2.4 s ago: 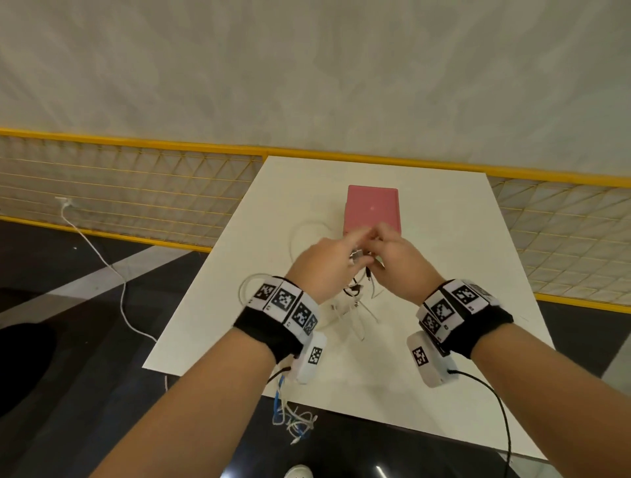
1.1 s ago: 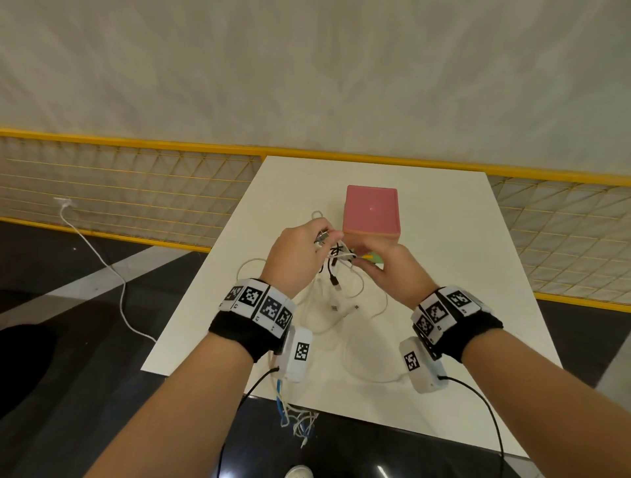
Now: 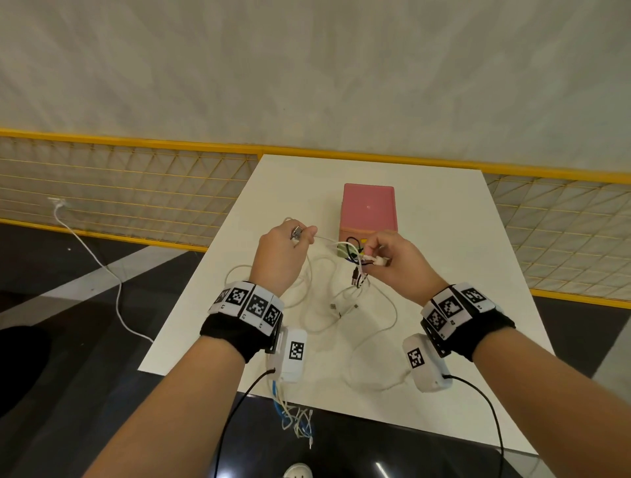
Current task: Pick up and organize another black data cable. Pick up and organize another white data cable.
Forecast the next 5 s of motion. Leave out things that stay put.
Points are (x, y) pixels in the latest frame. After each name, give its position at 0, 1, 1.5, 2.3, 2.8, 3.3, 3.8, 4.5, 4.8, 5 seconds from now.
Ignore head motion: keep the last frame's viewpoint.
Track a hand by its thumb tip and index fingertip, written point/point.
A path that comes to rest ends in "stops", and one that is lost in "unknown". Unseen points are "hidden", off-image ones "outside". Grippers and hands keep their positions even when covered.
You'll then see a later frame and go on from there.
bundle of white and blue cables: (283, 396) (281, 391) (281, 388) (288, 299) (247, 291) (265, 296) (233, 321) (233, 342) (263, 339) (292, 333)
short black data cable: (357, 261) (364, 249) (369, 282) hidden hidden (381, 283) stops
white data cable: (340, 246) (339, 237) (340, 236) (329, 285) (295, 252) (317, 186) (281, 73) (325, 395) (326, 383) (326, 373)
left hand: (312, 224)/(310, 241) (313, 217)/(311, 232) (305, 214)/(304, 230) (336, 213)/(342, 219) (282, 168)/(292, 175) (258, 141)/(271, 174) (235, 171)/(248, 202) (311, 246)/(309, 273) (334, 242)/(320, 269) (338, 210)/(324, 249)
right hand: (363, 269)/(368, 259) (364, 249)/(367, 248) (365, 254)/(371, 253) (320, 271)/(308, 231) (330, 245)/(325, 256) (367, 242)/(366, 250) (391, 101)/(365, 113) (341, 305)/(391, 336) (327, 295)/(331, 286) (297, 298)/(287, 310)

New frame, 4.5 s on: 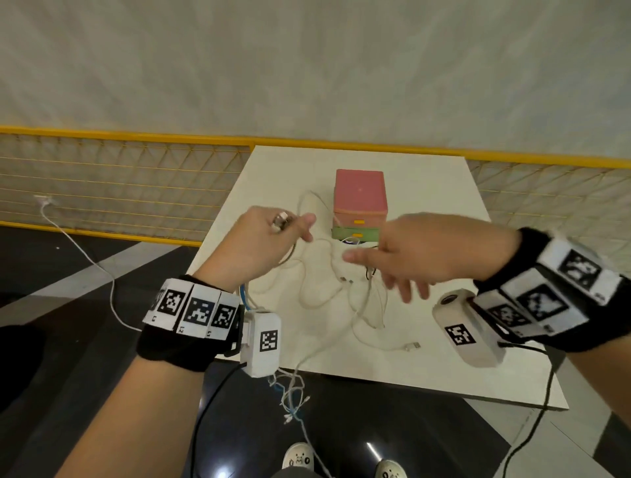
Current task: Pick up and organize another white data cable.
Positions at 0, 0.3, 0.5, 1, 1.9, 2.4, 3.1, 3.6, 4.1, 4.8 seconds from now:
bundle of white and blue cables: (246, 298) (274, 294) (299, 287) (254, 308) (267, 296) (306, 269) (285, 220) (289, 253) (253, 292) (273, 289)
white data cable: (330, 340) (331, 326) (331, 317) (309, 315) (310, 325) hidden hidden hidden hidden hidden
white data cable: (317, 291) (317, 291) (317, 291) (317, 291) (292, 224) (335, 204) (348, 217) (315, 274) (266, 397) (311, 312)
left hand: (313, 211)/(311, 237) (334, 207)/(322, 232) (337, 176)/(326, 209) (263, 213)/(262, 239) (285, 222)/(288, 224) (329, 176)/(333, 192) (277, 84)/(271, 120) (293, 128)/(290, 157) (258, 162)/(251, 192) (280, 168)/(275, 198)
right hand: (343, 256)/(386, 286) (329, 253)/(331, 249) (301, 260)/(293, 270) (326, 293)/(320, 297) (321, 229)/(319, 229) (329, 209)/(333, 197) (339, 270)/(338, 290) (306, 299)/(294, 304) (317, 347)/(286, 314) (333, 335)/(318, 328)

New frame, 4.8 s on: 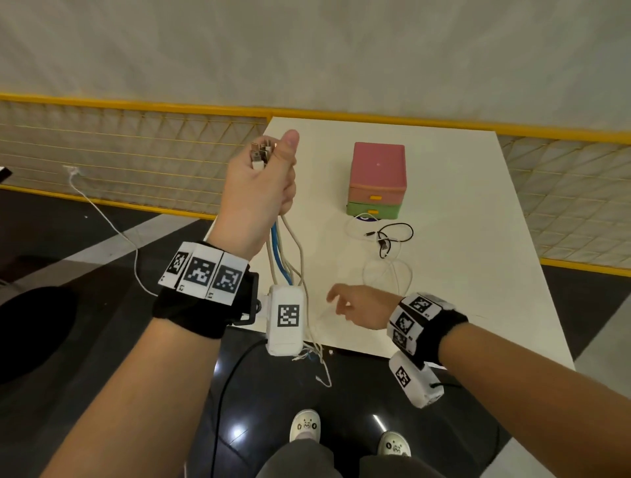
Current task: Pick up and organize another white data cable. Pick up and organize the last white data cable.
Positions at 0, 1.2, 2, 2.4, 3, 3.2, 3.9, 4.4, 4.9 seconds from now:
bundle of white and blue cables: (281, 258) (351, 283) (342, 211) (340, 230) (325, 227) (328, 228) (317, 215) (330, 232) (331, 277)
short black data cable: (391, 237) (402, 233) (404, 219) (431, 266) stops
thin white data cable: (386, 271) (404, 259) (382, 184) (403, 150) (397, 139) (398, 138) (340, 124) (406, 162) (406, 371)
left hand: (291, 132)/(285, 164) (393, 214)/(393, 213) (324, 89)/(326, 116) (381, 122)/(379, 142) (338, 92)/(330, 114) (367, 114)/(362, 77) (325, 76)/(315, 58) (376, 100)/(373, 117) (391, 153)/(385, 170)
right hand: (342, 310)/(328, 302) (410, 247)/(412, 240) (420, 209)/(411, 226) (432, 161)/(418, 176) (435, 162)/(427, 178) (427, 159)/(423, 179) (425, 169)/(419, 184) (441, 80)/(423, 104) (380, 253)/(388, 263)

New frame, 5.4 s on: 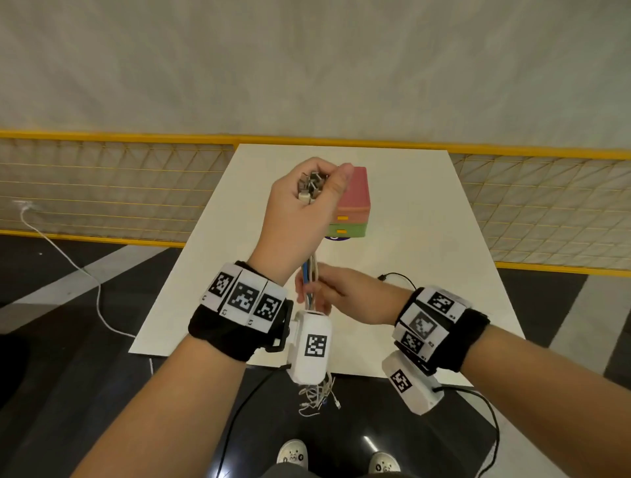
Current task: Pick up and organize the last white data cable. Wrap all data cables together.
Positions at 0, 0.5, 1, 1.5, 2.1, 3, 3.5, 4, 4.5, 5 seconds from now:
bundle of white and blue cables: (310, 276) (312, 283) (312, 282) (343, 264) (320, 249) (315, 207) (353, 218) (345, 206) (347, 201) (335, 120)
short black data cable: (396, 280) (380, 288) (366, 279) (368, 202) (335, 199) (294, 172) hidden hidden hidden hidden
left hand: (345, 165)/(344, 189) (340, 194)/(338, 210) (334, 197)/(332, 208) (366, 170)/(368, 179) (348, 151)/(352, 154) (240, 89)/(250, 119) (346, 181)/(346, 200) (312, 167)/(315, 166) (287, 128)/(269, 168) (262, 138)/(273, 180)
right hand: (307, 283)/(298, 288) (393, 267)/(379, 267) (382, 260)/(384, 264) (366, 223)/(361, 239) (325, 227)/(332, 178) (328, 227)/(337, 249) (330, 207)/(330, 224) (349, 208)/(345, 225) (371, 235)/(377, 246) (399, 106)/(390, 112)

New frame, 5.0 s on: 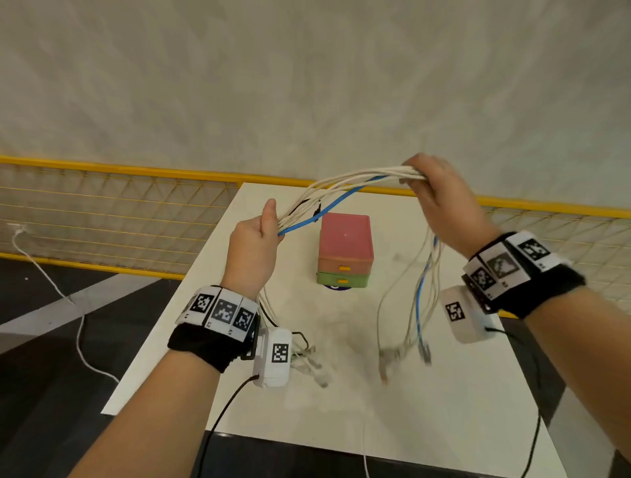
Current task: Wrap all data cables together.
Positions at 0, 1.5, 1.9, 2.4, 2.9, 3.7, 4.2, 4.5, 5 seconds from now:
bundle of white and blue cables: (345, 185) (365, 261) (380, 303) (379, 309) (383, 296) (384, 285) (397, 317) (400, 253) (361, 261)
left hand: (269, 198)/(277, 242) (318, 282)/(306, 294) (365, 288)/(362, 287) (357, 293)/(355, 288) (385, 239)/(388, 233) (356, 229)/(357, 239) (397, 321)/(393, 286) (352, 225)/(358, 248) (390, 245)/(392, 259)
right hand: (410, 176)/(401, 179) (415, 249)/(403, 243) (360, 294)/(349, 266) (358, 301)/(344, 268) (364, 281)/(361, 300) (363, 279)/(359, 288) (367, 301)/(365, 312) (410, 267)/(421, 284) (370, 273)/(373, 290)

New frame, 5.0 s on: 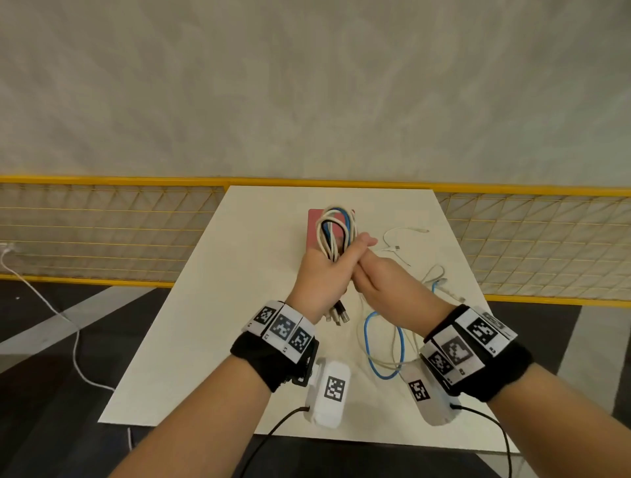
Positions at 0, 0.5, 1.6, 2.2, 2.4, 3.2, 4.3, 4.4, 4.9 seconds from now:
bundle of white and blue cables: (340, 251) (322, 247) (283, 224) (304, 243) (321, 255) (328, 248) (285, 239) (298, 248) (322, 247)
left hand: (366, 234)/(371, 248) (308, 198)/(320, 186) (273, 149)/(288, 167) (324, 214)/(317, 226) (355, 269)/(342, 258) (351, 221)/(338, 249) (309, 198)/(298, 217) (322, 225)/(315, 233) (328, 255)/(318, 256)
right hand: (350, 262)/(351, 277) (334, 280)/(344, 294) (361, 284)/(344, 232) (330, 257)/(338, 250) (324, 266)/(327, 194) (342, 236)/(336, 246) (346, 265)/(339, 270) (347, 254)/(343, 257) (332, 249)/(334, 246)

